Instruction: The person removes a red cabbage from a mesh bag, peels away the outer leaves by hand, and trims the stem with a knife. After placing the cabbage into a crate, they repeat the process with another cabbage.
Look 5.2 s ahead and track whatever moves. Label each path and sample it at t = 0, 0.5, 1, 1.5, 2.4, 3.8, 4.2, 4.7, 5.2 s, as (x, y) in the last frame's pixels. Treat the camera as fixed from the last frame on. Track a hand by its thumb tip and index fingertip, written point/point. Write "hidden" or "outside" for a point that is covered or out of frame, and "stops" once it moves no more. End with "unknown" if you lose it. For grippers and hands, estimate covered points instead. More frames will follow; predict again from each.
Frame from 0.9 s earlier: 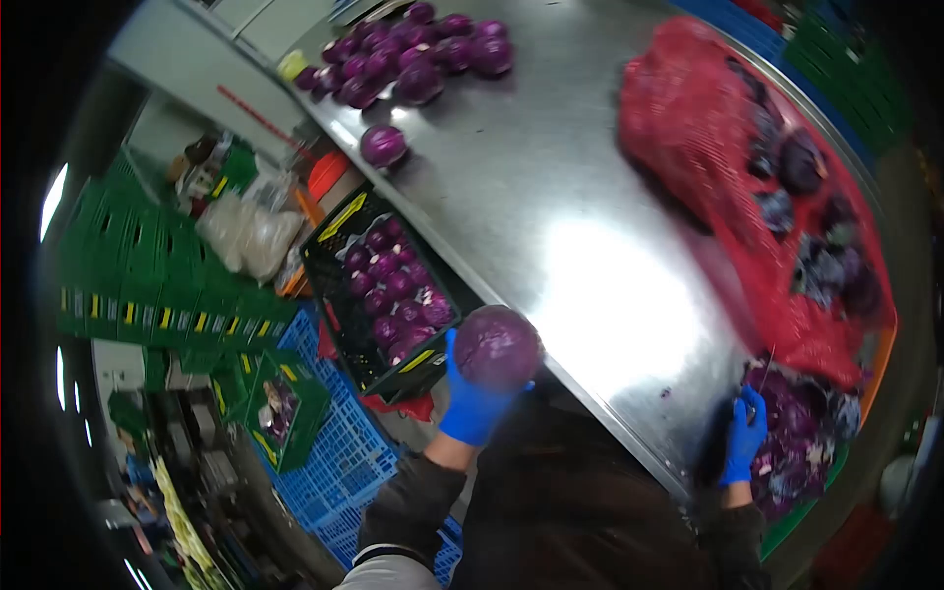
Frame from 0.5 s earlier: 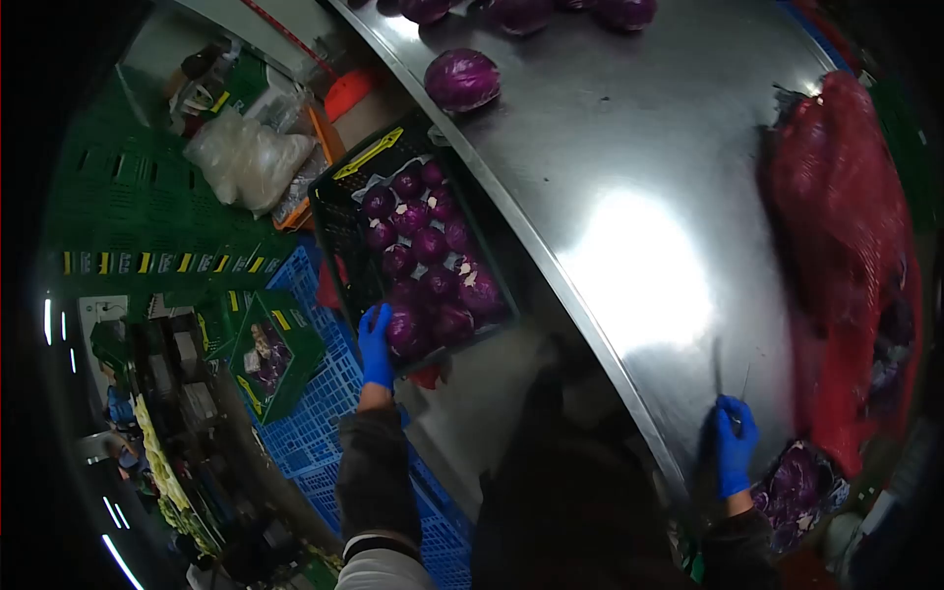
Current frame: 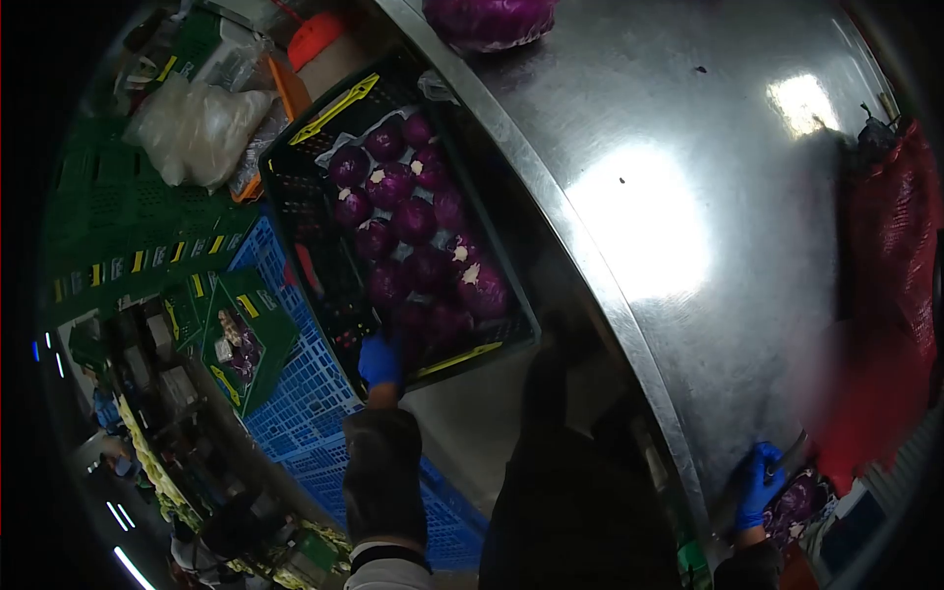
knife: (788, 453) (779, 490) (771, 514) (776, 515) (784, 518) (780, 495) (779, 543) (781, 546) (788, 533)
leafy red cabbage: hidden hidden (889, 417) (889, 417) (901, 428) (785, 513) (785, 535) (777, 535) (779, 525)
pile of purple cabbage leaves: (798, 506) (798, 506) (779, 516) (772, 520) stops
cabbage stem piece with leaf: hidden hidden hidden hidden hidden (791, 513) (790, 539) (804, 537) (804, 537)
left hand: (398, 337)/(383, 334) (382, 341)/(385, 334) (669, 474)/(674, 442) (884, 498)/(891, 493) (899, 439)/(907, 410) (769, 532)/(802, 490) (802, 517)/(820, 491) (760, 545)/(796, 521) (767, 539)/(799, 503)
right hand: (760, 451)/(758, 457) (753, 454)/(757, 443) (767, 518)/(769, 505) (789, 530)/(786, 523) (776, 522)/(772, 520) (761, 517)/(758, 512) (775, 549)/(790, 530) stops

